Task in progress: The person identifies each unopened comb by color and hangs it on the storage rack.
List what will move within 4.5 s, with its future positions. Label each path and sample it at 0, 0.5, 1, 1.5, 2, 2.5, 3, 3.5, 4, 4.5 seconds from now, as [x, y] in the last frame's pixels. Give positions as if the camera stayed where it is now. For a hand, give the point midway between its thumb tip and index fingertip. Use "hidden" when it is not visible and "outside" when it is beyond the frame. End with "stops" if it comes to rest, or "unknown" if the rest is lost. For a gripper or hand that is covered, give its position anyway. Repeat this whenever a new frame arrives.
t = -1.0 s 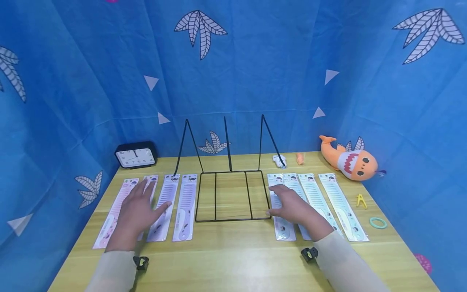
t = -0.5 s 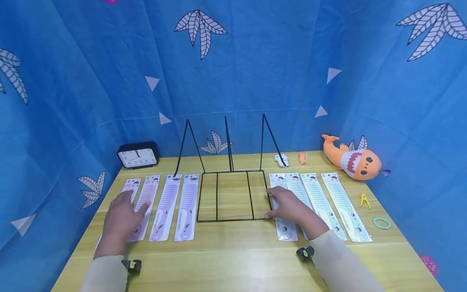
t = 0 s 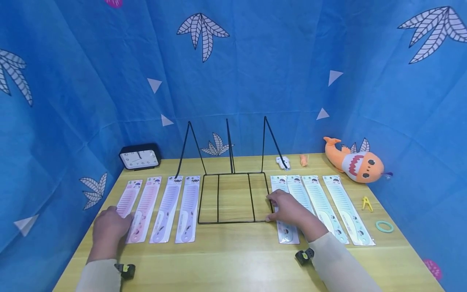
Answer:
pink packaged comb: [125, 206] [125, 207] [124, 209] [121, 211] [112, 187] [124, 171] [167, 192] [203, 198] [218, 195] [218, 193]
left hand: [125, 213] [120, 218] [121, 217] [113, 214] [110, 194] [133, 178] [169, 195] [197, 201] [210, 200] [211, 198]

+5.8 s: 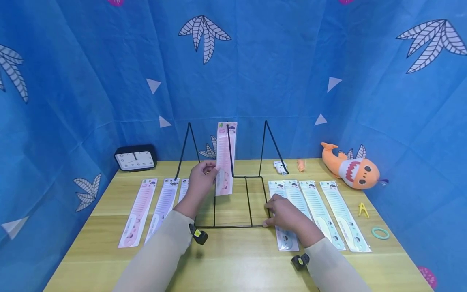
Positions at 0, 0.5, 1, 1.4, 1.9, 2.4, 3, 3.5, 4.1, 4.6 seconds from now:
pink packaged comb: [139, 213] [139, 213] [139, 213] [139, 213] [139, 213] [139, 213] [142, 209] [139, 212] [132, 195] [130, 177]
left hand: [220, 166] [222, 161] [223, 160] [223, 161] [200, 179] [143, 203] [136, 211] [131, 209] [124, 192] [134, 175]

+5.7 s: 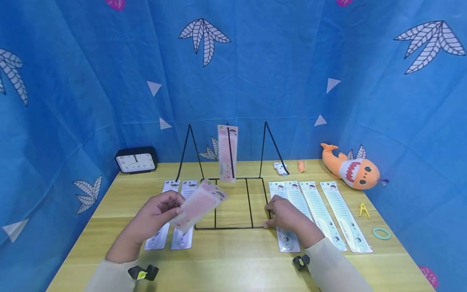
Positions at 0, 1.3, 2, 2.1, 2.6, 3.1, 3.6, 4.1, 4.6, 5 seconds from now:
pink packaged comb: [198, 204] [212, 199] [210, 195] [210, 189] [215, 170] [225, 162] [227, 157] stops
left hand: [184, 206] [198, 198] [197, 194] [198, 191] [205, 173] [219, 170] [222, 167] [222, 168] [189, 189] [164, 201]

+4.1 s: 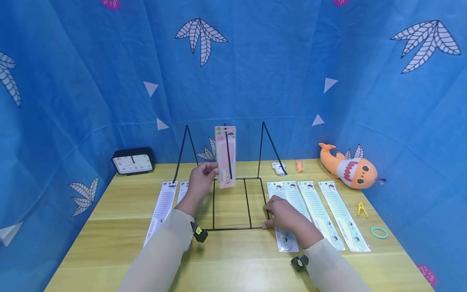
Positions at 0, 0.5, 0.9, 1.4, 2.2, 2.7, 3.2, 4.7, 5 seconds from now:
purple packaged comb: [161, 210] [161, 210] [162, 217] [160, 214] [153, 217] [146, 208] [146, 188] [167, 202] [168, 200]
left hand: [219, 168] [187, 190] [162, 202] [159, 208] [151, 205] [142, 197] [147, 186] [165, 197] [166, 195]

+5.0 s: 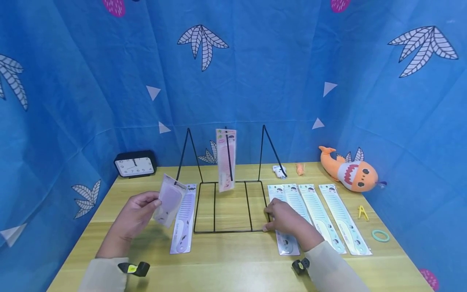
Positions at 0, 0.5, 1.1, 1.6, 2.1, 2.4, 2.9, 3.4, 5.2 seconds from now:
purple packaged comb: [169, 200] [173, 194] [182, 176] [190, 165] [194, 161] stops
purple packaged comb: [184, 218] [184, 218] [184, 218] [184, 218] [184, 218] [184, 218] [184, 218] [184, 218] [150, 203]
left hand: [167, 197] [168, 190] [175, 176] [184, 166] [189, 164] [188, 164] [189, 178] [186, 208] [143, 202]

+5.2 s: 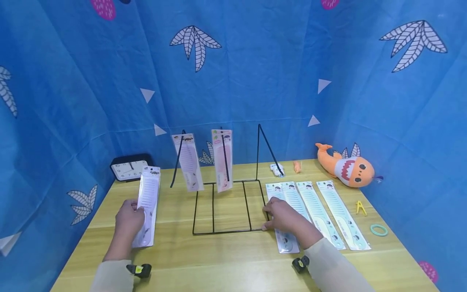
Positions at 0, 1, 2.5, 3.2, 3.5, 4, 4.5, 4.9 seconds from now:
purple packaged comb: [147, 206] [156, 209] [178, 195] [182, 176] [184, 173] [185, 170] stops
left hand: [141, 205] [161, 208] [177, 199] [180, 180] [182, 178] [184, 177] [184, 179] [185, 201]

